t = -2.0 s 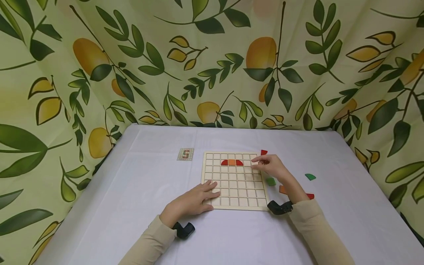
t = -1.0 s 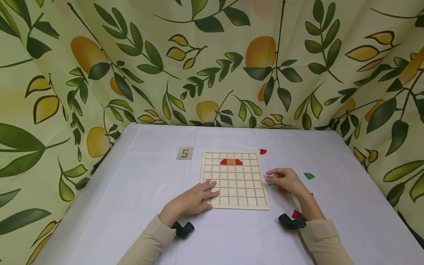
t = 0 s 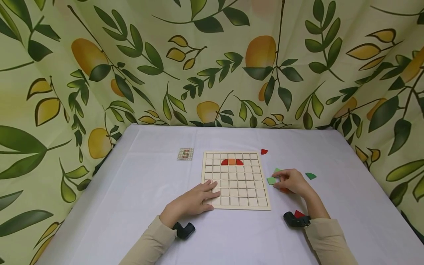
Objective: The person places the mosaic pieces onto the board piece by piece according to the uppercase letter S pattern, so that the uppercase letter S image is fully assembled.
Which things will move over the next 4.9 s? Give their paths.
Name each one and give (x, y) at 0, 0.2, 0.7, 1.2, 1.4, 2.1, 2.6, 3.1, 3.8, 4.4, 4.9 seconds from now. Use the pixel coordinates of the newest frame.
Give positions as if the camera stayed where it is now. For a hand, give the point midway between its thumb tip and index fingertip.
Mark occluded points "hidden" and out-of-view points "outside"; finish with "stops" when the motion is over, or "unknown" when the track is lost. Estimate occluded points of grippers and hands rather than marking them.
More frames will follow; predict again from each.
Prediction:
light green square mosaic piece: (271, 180) (271, 181) (272, 181) (270, 179) (271, 177) (264, 175) (256, 174) (251, 173) (245, 171) (240, 170) (238, 169)
right hand: (277, 183) (277, 183) (277, 184) (277, 182) (277, 180) (269, 178) (261, 176) (256, 176) (250, 174) (246, 172) (242, 172)

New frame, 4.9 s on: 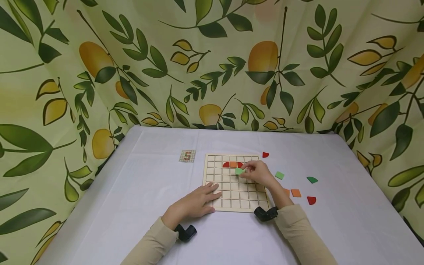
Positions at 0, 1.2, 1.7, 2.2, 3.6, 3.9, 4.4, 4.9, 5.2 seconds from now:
light green square mosaic piece: (239, 172) (232, 169) (229, 170) stops
right hand: (243, 174) (235, 172) (233, 172) (231, 172) (230, 172) (230, 172) (231, 171) (234, 171) (236, 172)

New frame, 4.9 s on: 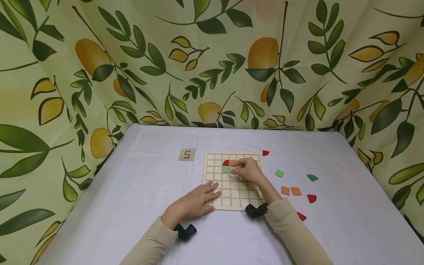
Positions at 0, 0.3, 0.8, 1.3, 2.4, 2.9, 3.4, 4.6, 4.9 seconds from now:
right hand: (234, 170) (236, 170) (244, 172) (253, 171) (280, 175) (294, 173) (307, 172) (319, 180) (316, 179)

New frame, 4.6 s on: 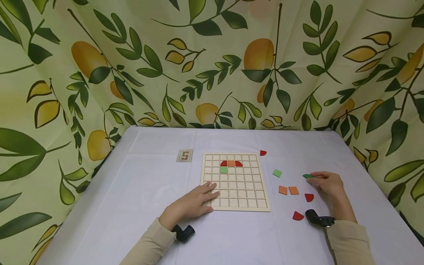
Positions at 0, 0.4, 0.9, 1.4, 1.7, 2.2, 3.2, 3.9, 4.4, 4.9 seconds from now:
dark green quarter-circle mosaic piece: (307, 176) (305, 177) (303, 176) (301, 177) (301, 176) (297, 176) (283, 175) (274, 176) (265, 179) (256, 180)
right hand: (316, 179) (313, 178) (311, 179) (311, 180) (310, 180) (306, 180) (291, 178) (281, 179) (271, 181) (262, 182)

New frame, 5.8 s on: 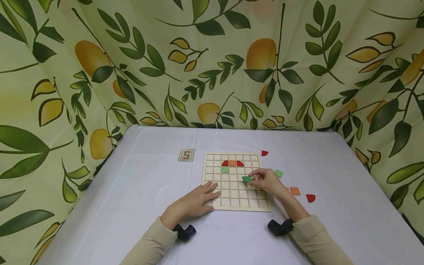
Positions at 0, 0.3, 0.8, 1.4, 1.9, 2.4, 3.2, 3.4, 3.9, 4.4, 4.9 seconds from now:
dark green quarter-circle mosaic piece: (246, 179) (241, 179) (235, 179) (229, 177) (226, 177) stops
right hand: (251, 182) (247, 182) (240, 182) (234, 180) (230, 179) (230, 179) (230, 178) (230, 178) (233, 180) (238, 184) (247, 186)

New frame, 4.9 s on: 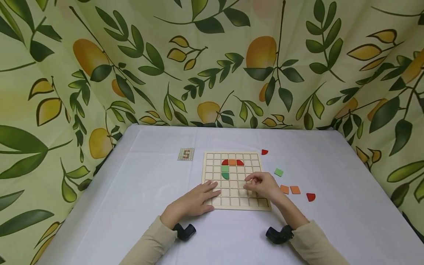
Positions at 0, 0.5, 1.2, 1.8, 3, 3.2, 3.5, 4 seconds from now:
right hand: (247, 186) (256, 187) (269, 189) (282, 189) (299, 191) (301, 192) stops

